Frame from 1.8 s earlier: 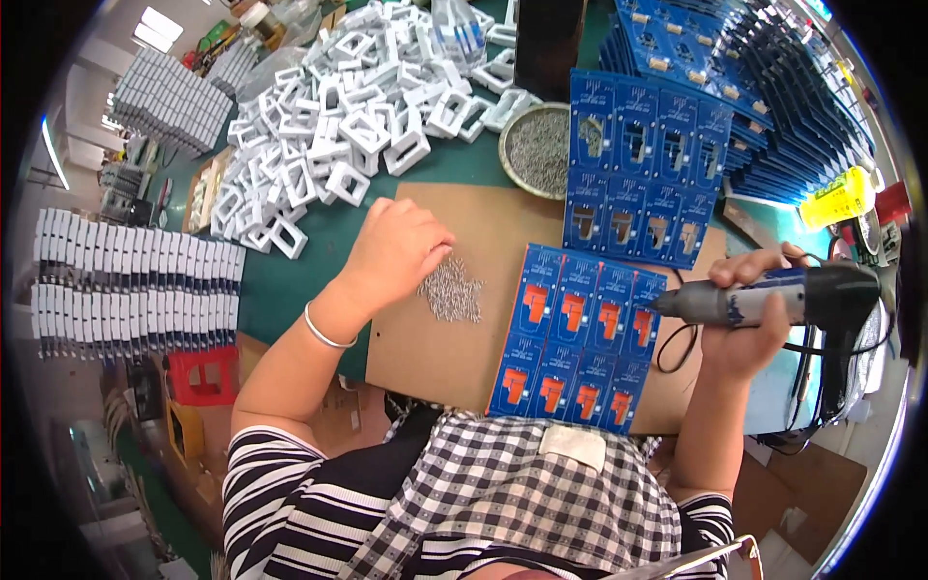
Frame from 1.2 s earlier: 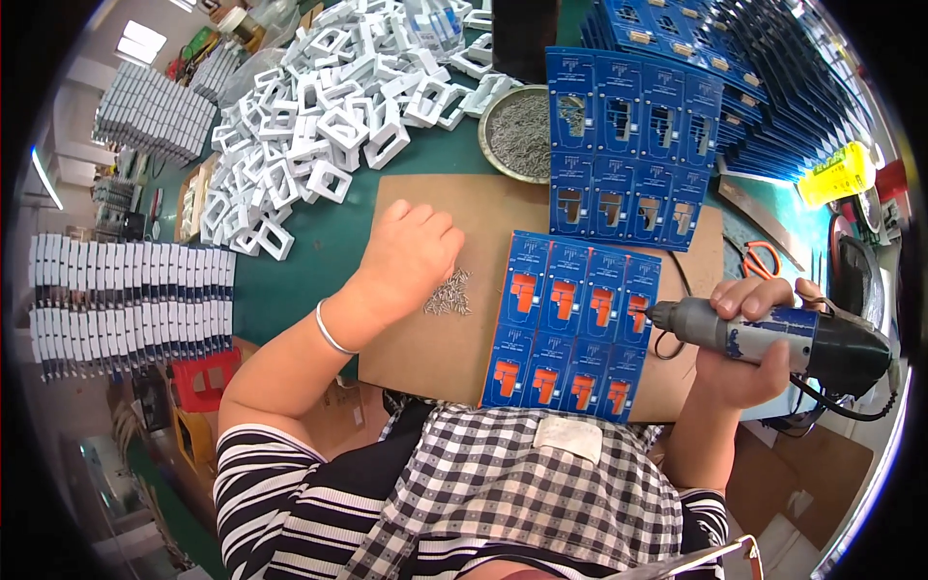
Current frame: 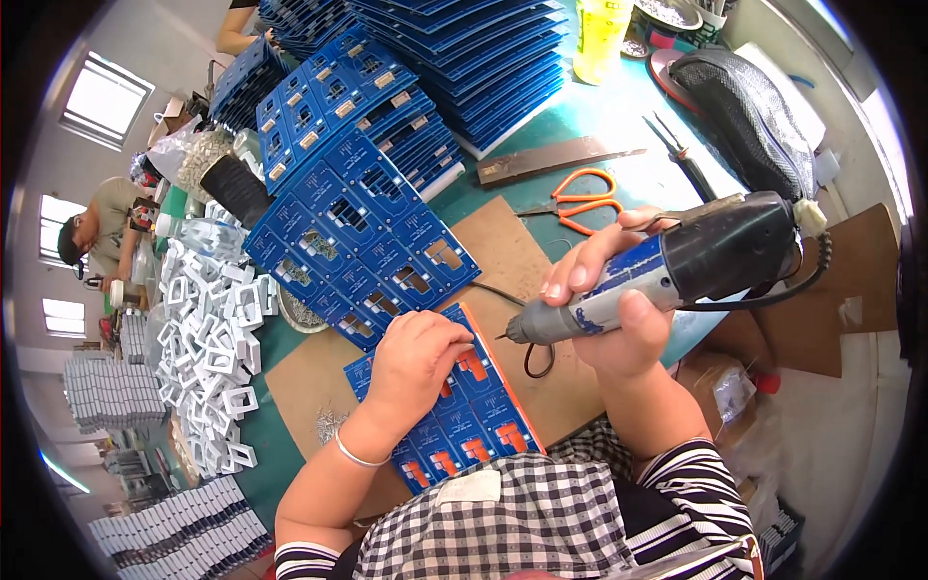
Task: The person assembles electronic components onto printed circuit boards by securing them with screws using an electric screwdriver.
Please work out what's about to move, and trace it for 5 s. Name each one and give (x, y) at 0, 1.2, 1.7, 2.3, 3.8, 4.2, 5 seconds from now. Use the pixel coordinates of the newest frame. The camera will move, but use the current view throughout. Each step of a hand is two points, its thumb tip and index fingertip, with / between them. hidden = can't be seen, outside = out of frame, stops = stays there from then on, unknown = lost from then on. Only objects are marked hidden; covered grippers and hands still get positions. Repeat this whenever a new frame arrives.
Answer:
electric screwdriver: (660, 271) (485, 288) (529, 207) (665, 349) (581, 265) (633, 305) (581, 371)
left hand: (464, 347)/(466, 338) (438, 349)/(447, 332) (463, 391)/(457, 385) (495, 381)/(489, 374) (330, 400)/(324, 398) (436, 407)/(435, 401) (468, 394)/(467, 386)
right hand: (622, 300)/(627, 200) (414, 387)/(392, 267) (465, 267)/(473, 195) (575, 403)/(589, 268) (588, 258)/(547, 190) (628, 339)/(586, 216) (527, 430)/(506, 319)

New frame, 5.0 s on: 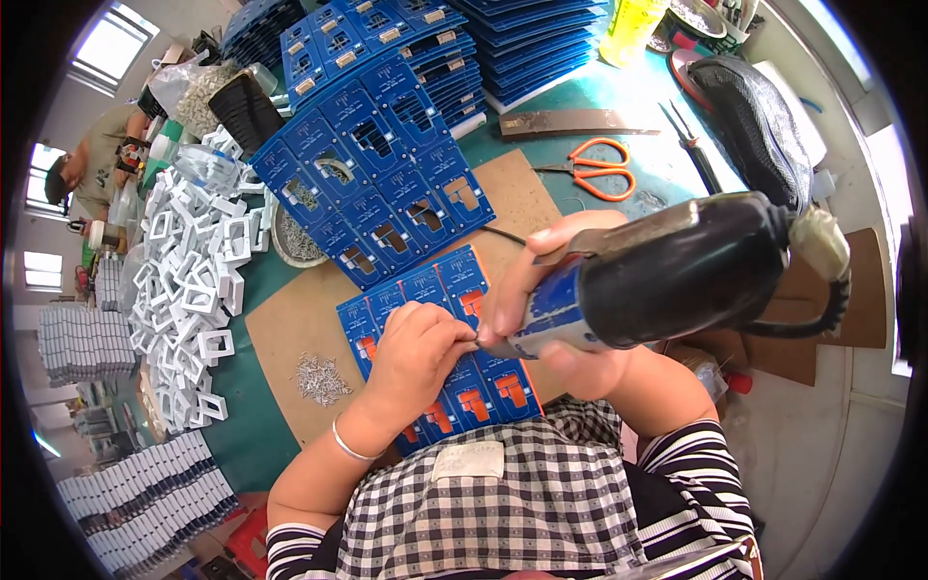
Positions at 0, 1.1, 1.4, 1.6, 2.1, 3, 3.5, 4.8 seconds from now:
electric screwdriver: (624, 294) (507, 239) (596, 227) (604, 238) (624, 270) (596, 300) (586, 297) (488, 317)
left hand: (466, 344)/(467, 335) (313, 354)/(309, 348) (320, 353)/(317, 353) (414, 366)/(417, 359) (453, 350)/(458, 341) (458, 348)/(461, 340) (456, 348)/(461, 340) (291, 346)/(286, 339)
right hand: (561, 359)/(555, 235) (500, 310)/(460, 192) (592, 254)/(556, 157) (589, 283)/(554, 166) (575, 326)/(560, 185) (518, 391)/(521, 244) (512, 385)/(513, 236) (425, 381)/(436, 265)

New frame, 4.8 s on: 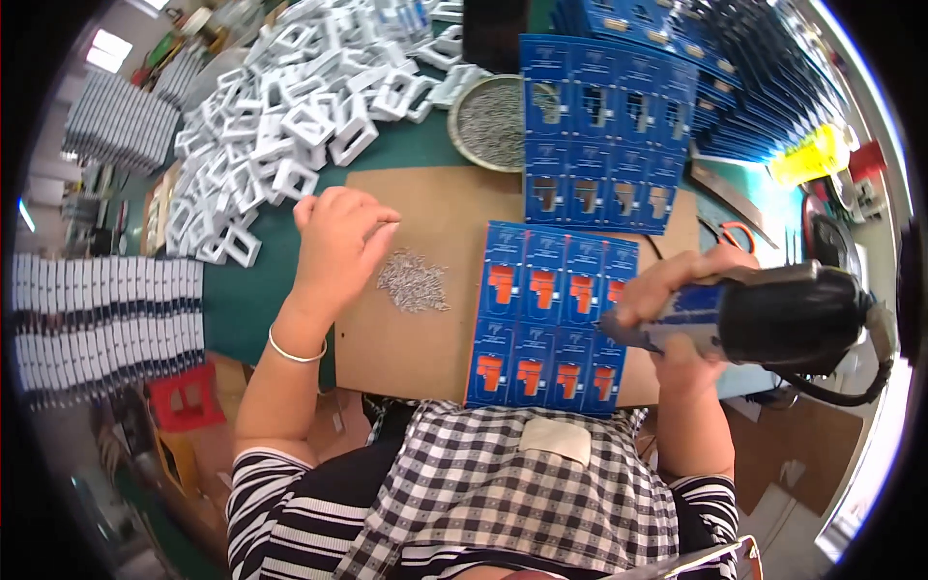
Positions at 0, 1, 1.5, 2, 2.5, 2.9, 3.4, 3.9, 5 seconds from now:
electric screwdriver: (740, 318) (793, 326) (772, 335) (739, 330) (715, 328) (707, 279) (769, 312) (761, 326) (713, 340)
left hand: (389, 231)/(390, 222) (525, 320)/(533, 314) (533, 318)/(544, 311) (537, 317)/(547, 312) (512, 303)/(523, 290) (363, 262)/(364, 255) (411, 282)/(410, 275) (525, 318)/(533, 313) (536, 320)/(542, 307)
right hand: (658, 343)/(695, 256) (780, 352)/(782, 248) (704, 359)/(760, 262) (647, 357)/(701, 257) (602, 341)/(648, 247) (669, 311)/(686, 213) (763, 340)/(766, 237) (723, 352)/(745, 246) (609, 359)/(662, 259)

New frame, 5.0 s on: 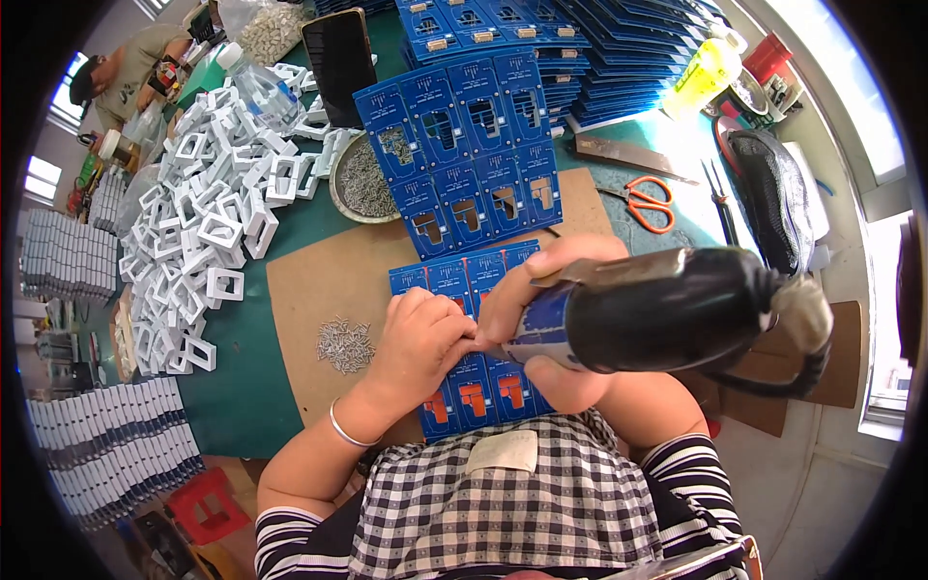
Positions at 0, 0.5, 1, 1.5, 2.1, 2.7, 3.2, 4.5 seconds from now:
electric screwdriver: (616, 316) (557, 305) (581, 239) (643, 256) (609, 262) (641, 263) (642, 287) (657, 284)
left hand: (471, 343)/(469, 330) (458, 347)/(460, 331) (455, 350)/(460, 331) (475, 367)/(471, 367) (317, 409)/(330, 394) (342, 411)/(345, 429) (312, 328)/(317, 319) (435, 356)/(434, 345)
right hand: (518, 367)/(523, 259) (461, 358)/(466, 330) (504, 320)/(501, 218) (682, 256)/(637, 182) (672, 240)/(613, 172) (708, 250)/(658, 168) (705, 295)/(653, 201) (668, 317)/(629, 208)

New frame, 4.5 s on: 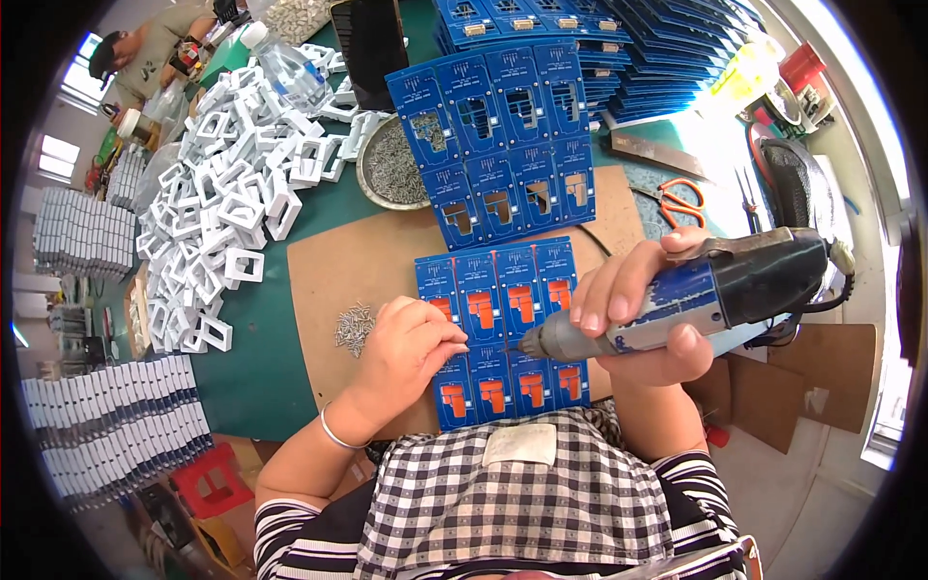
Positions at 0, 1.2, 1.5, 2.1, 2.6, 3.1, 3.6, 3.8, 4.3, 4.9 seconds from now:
electric screwdriver: (693, 297) (576, 322) (518, 282) (619, 286) (630, 289) (632, 286) (627, 293) (612, 301) (573, 324) (526, 249)
left hand: (456, 349)/(456, 338) (461, 343)/(459, 329) (369, 302)/(365, 290) (389, 317)/(390, 310) (388, 314)/(388, 315) (444, 343)/(450, 335) (451, 342)/(454, 336) (447, 343)/(454, 337) (447, 341)/(453, 333) (370, 311)/(367, 301)
right hand: (701, 333)/(670, 216) (470, 375)/(461, 284) (428, 357)/(420, 337) (583, 350)/(574, 204) (564, 350)/(572, 206) (565, 343)/(574, 203) (550, 362)/(565, 214) (517, 363)/(536, 223) (477, 378)/(474, 270) (456, 331)/(454, 242)

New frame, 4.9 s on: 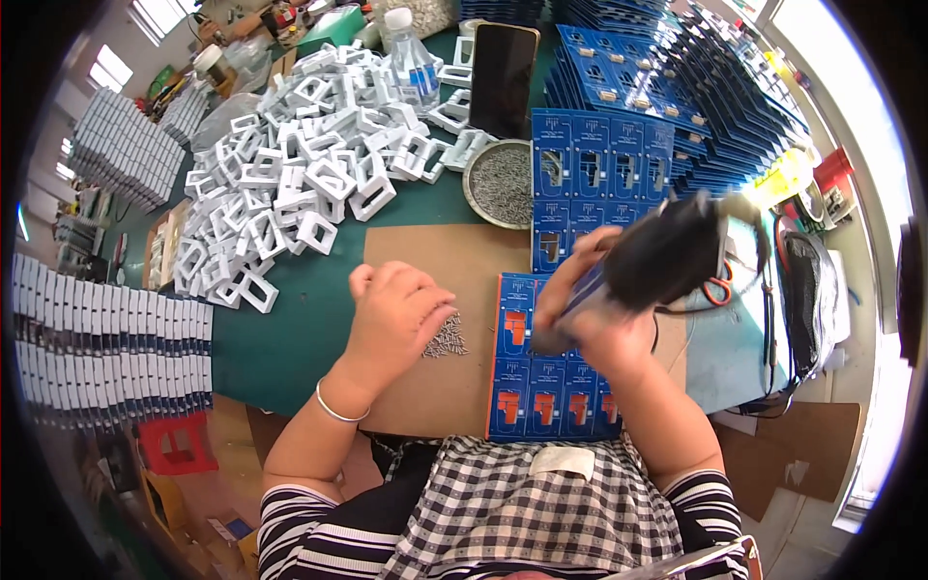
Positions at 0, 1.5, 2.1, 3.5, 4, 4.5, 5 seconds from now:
electric screwdriver: (631, 275) (682, 304) (687, 311) (683, 312) (636, 316) (567, 333) (641, 276)
left hand: (438, 309)/(440, 298) (477, 334)/(481, 329) (474, 334)/(477, 331) (488, 355)/(484, 348) (488, 354)/(488, 343) (455, 322)/(456, 314) (452, 352)/(458, 349)
right hand: (561, 332)/(571, 259) (642, 346)/(647, 245) (637, 351)/(654, 248) (626, 354)/(644, 251) (544, 361)/(570, 261) (482, 386)/(466, 290) (603, 308)/(607, 223)

